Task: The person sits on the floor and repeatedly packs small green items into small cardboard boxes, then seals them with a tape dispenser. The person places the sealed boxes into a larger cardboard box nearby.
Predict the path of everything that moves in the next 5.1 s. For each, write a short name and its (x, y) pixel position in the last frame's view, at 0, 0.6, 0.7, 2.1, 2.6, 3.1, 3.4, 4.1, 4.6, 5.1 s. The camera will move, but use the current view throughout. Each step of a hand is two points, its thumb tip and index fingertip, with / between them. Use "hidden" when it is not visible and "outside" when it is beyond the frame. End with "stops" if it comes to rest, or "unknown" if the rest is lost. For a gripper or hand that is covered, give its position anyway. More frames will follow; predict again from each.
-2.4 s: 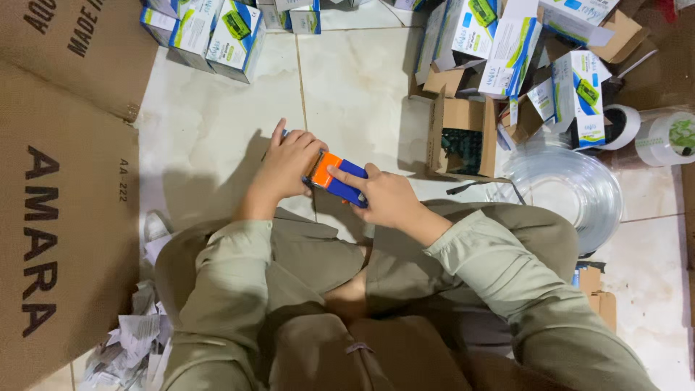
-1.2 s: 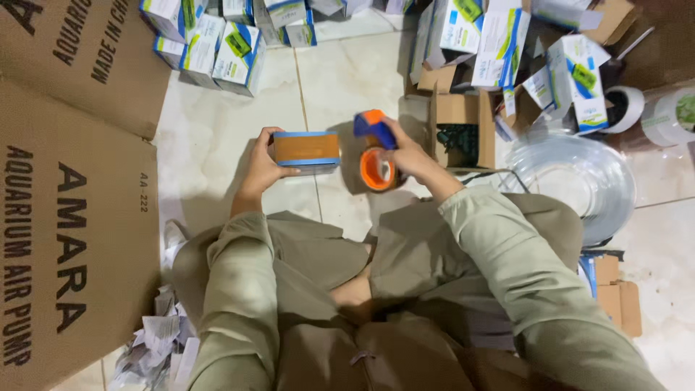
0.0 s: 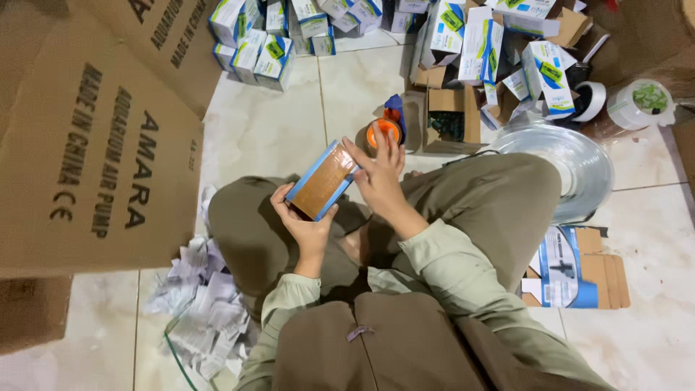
blue box sealed with brown tape: (323, 181) (309, 231) (294, 224) hidden hidden hidden hidden hidden hidden hidden
blue and white folding pump box: (570, 268) (570, 268) (570, 268) (570, 268) (570, 268) (570, 268) (570, 268) (555, 243) (558, 3) (465, 33)
left hand: (339, 206)/(292, 193) (329, 267)/(260, 241) (311, 264)/(244, 232) outside outside outside (273, 50)/(297, 27) (368, 126)/(392, 111) (431, 101)/(447, 19) (372, 27)/(372, 32)
right hand: (355, 178)/(345, 147) (365, 280)/(369, 216) (354, 278)/(356, 218) unknown

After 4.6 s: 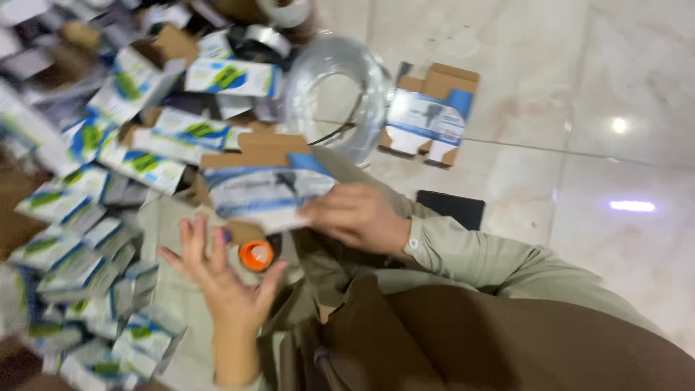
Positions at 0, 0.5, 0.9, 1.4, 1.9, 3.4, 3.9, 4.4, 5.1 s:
blue and white folding pump box: (266, 185) (248, 289) (295, 307) (306, 305) (310, 303) (260, 273) (253, 265) stops
left hand: (284, 266)/(221, 234) (188, 285)/(193, 271) (244, 332)/(263, 329) (286, 300)/(270, 302) (291, 307)/(271, 287) (213, 304)/(232, 286) (241, 289)/(242, 293) (227, 287)/(222, 284) (233, 288)/(231, 281)
right hand: (316, 224)/(304, 214) (290, 293)/(265, 268) (271, 245)/(286, 228) (285, 269)/(287, 256) (296, 277)/(290, 272) (275, 257)/(271, 245) (264, 249)/(263, 236) (448, 99)/(446, 93) (441, 135)/(447, 136)

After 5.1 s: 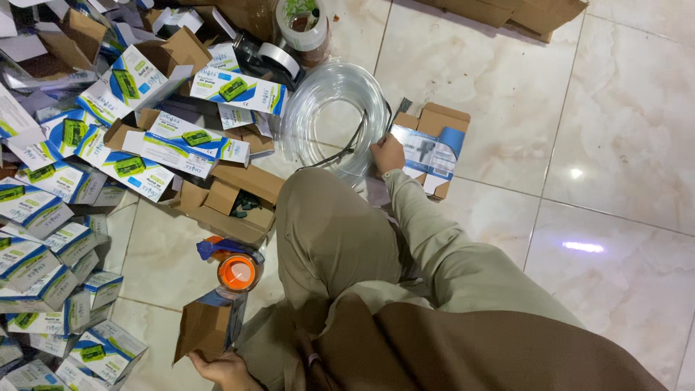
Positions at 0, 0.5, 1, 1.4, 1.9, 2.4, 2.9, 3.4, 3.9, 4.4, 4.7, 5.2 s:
short piece of clear tubing: (382, 125) (382, 124) (335, 116) (259, 167) outside outside outside (157, 358) outside (184, 363) (205, 374) (209, 387)
left hand: (187, 357)/(184, 347) (188, 362)/(188, 345) (187, 364)/(186, 350) (189, 373)/outside outside outside/(194, 390) outside (242, 387)/(244, 385) outside (217, 370)/(211, 375) outside/(200, 381) outside/(212, 375)
right hand: (374, 149)/(381, 148) (376, 144)/(379, 145) (337, 151)/(326, 146) (280, 192)/(257, 175) outside outside outside outside outside (196, 366)/(208, 356) (213, 347)/(236, 349) outside/(230, 388)

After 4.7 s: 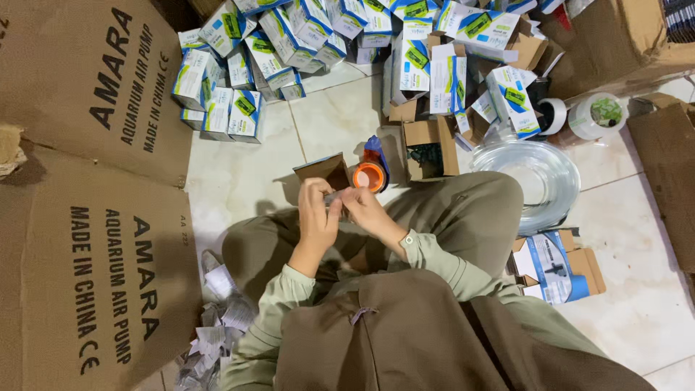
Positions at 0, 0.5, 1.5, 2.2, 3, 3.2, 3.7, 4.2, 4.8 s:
short piece of clear tubing: (333, 200) (328, 209) hidden hidden hidden hidden (322, 176) stops
left hand: (339, 206)/(331, 199) (312, 199)/(324, 206) (320, 206)/(301, 184) (315, 197)/(295, 179) (316, 194)/(296, 175) (317, 193)/(297, 174) (318, 196)/(301, 176) stops
right hand: (341, 195)/(345, 214) (319, 218)/(330, 226) (323, 195)/(324, 195) (327, 184)/(327, 185) (316, 193)/(325, 200) (319, 196)/(327, 196) (399, 171)/(390, 165) (411, 155)/(412, 154) (418, 155)/(414, 161)

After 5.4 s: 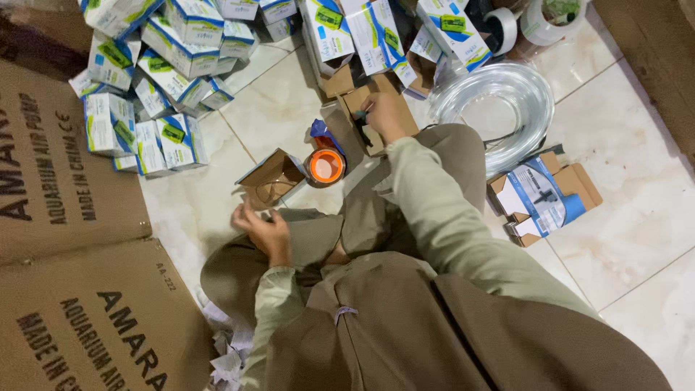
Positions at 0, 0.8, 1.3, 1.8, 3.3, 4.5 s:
white, blue and green product box: (181, 141) (181, 141) (181, 135) (210, 191) (288, 238) (285, 260)
left hand: (271, 215)/(245, 203) (218, 239)/(219, 240) (224, 233)/(225, 238) (228, 234)/(218, 231) (308, 254)/(252, 222) (286, 279)/(278, 266)
right hand: (361, 121)/(358, 112) (217, 211)/(223, 211) (177, 177)/(161, 147) (208, 228)/(181, 195) (261, 260)/(249, 237) (272, 275)/(265, 250)

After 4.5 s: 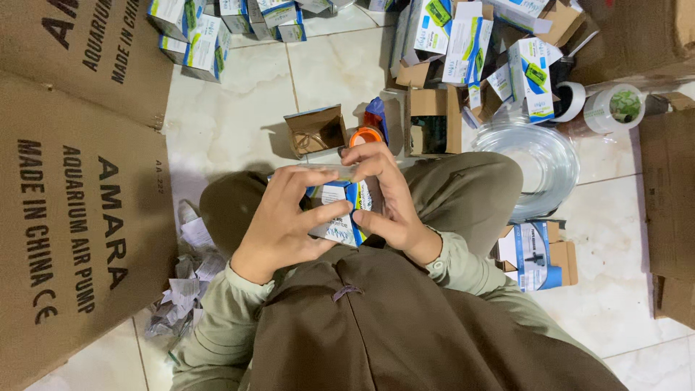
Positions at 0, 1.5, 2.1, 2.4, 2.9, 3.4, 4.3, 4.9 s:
white, blue and green product box: (339, 211) (315, 194) (314, 212) (340, 222) (343, 229) (333, 188) (333, 203) (346, 210)
left hand: (337, 228)/(354, 210) (324, 222)/(358, 201) (333, 246)/(363, 223) (328, 253)/(346, 223) (353, 273)/(299, 227) (331, 210)/(309, 175) (338, 240)/(308, 163) (360, 227)/(319, 140)
right hand: (350, 214)/(354, 189) (361, 212)/(360, 184) (366, 224)/(371, 211) (395, 223)/(406, 210) (373, 217)/(375, 195) (348, 232)/(356, 230) (329, 283)/(317, 175) (343, 208)/(335, 174)

